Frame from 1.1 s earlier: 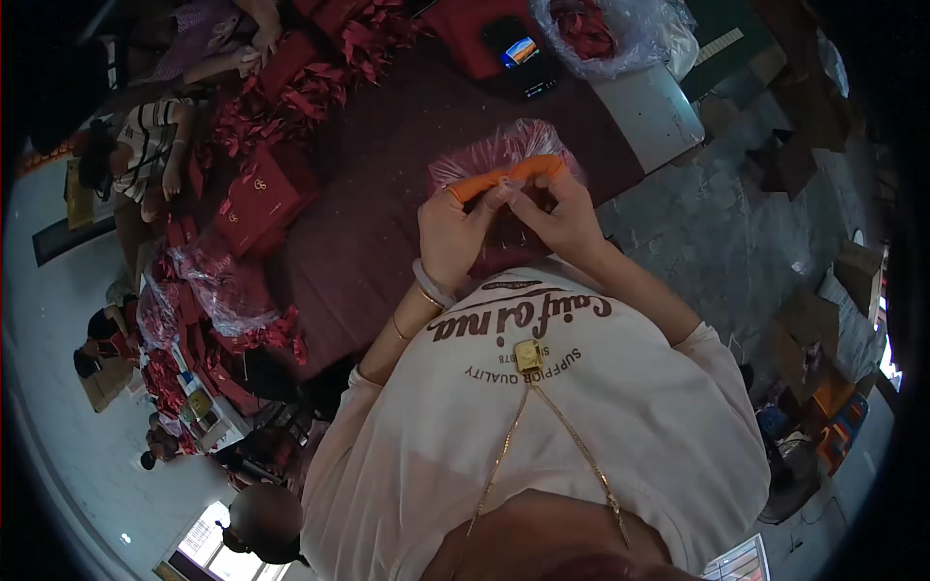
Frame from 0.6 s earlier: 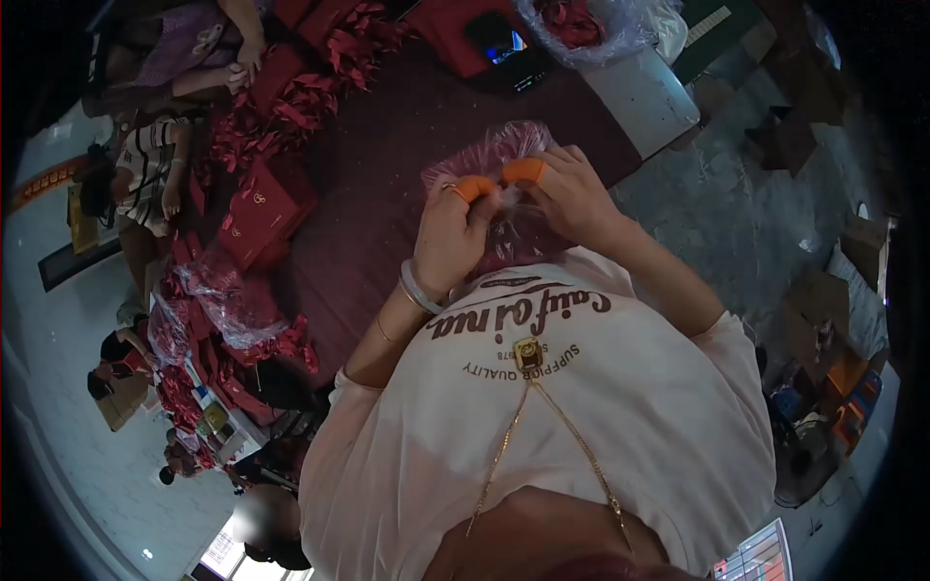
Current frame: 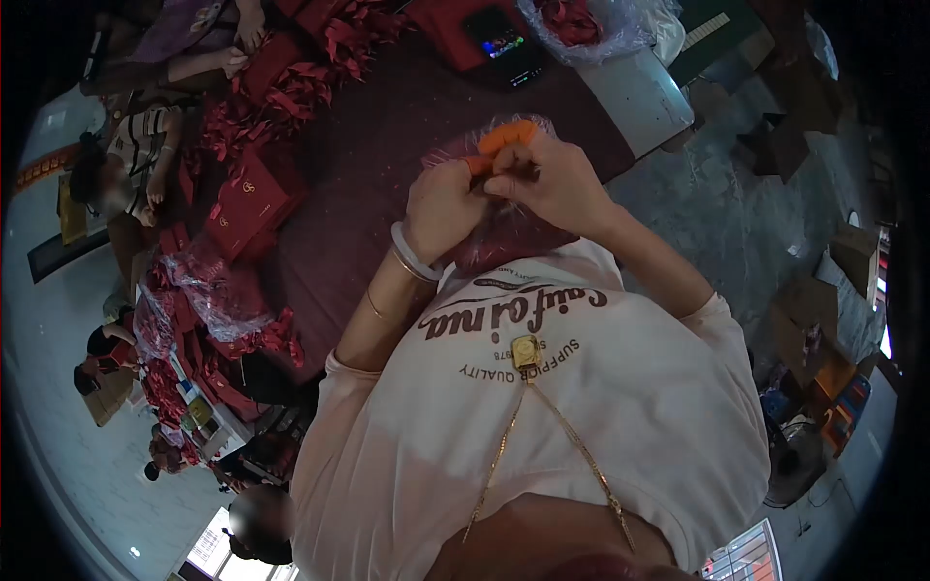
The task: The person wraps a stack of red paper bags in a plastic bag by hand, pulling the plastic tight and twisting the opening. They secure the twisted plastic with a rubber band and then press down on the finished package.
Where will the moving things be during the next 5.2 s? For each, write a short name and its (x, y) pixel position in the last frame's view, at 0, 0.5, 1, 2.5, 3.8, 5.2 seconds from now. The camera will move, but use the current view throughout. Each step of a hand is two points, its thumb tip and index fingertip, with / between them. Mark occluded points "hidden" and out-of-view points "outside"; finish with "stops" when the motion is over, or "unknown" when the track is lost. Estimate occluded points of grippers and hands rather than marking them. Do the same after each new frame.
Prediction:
left hand: (494, 180)/(487, 175) (489, 170)/(492, 179) (488, 170)/(494, 177) (491, 196)/(495, 185) (501, 213)/(502, 194) (417, 198)/(401, 172)
right hand: (491, 191)/(491, 152) (519, 169)/(507, 136) (509, 194)/(518, 182) (518, 178)/(506, 159) (513, 182)/(496, 163) (557, 136)/(560, 104)

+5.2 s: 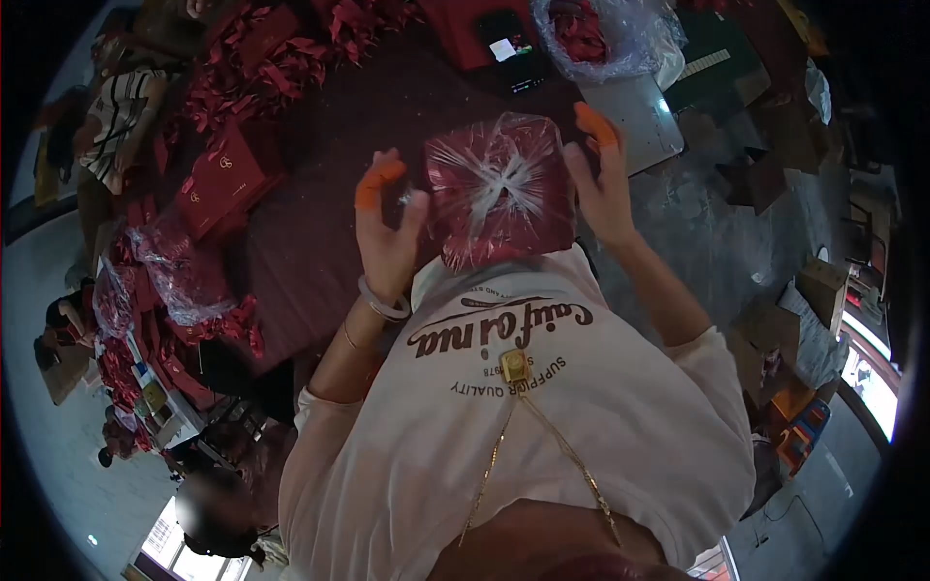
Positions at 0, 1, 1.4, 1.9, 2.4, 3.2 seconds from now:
plastic-wrapped stack of red paper bags: (498, 192) (499, 200) (477, 211) (426, 189) (419, 194) (417, 203)
left hand: (415, 193)/(401, 164) (368, 169)/(410, 164) (383, 168)/(437, 162) (348, 189)/(357, 163) (354, 125)/(388, 124) (406, 161)/(392, 122)
right hand: (565, 149)/(571, 119) (573, 124)/(534, 139) (533, 124)/(496, 138) (496, 223)/(500, 184) (488, 145)/(480, 135) (409, 158)/(415, 121)

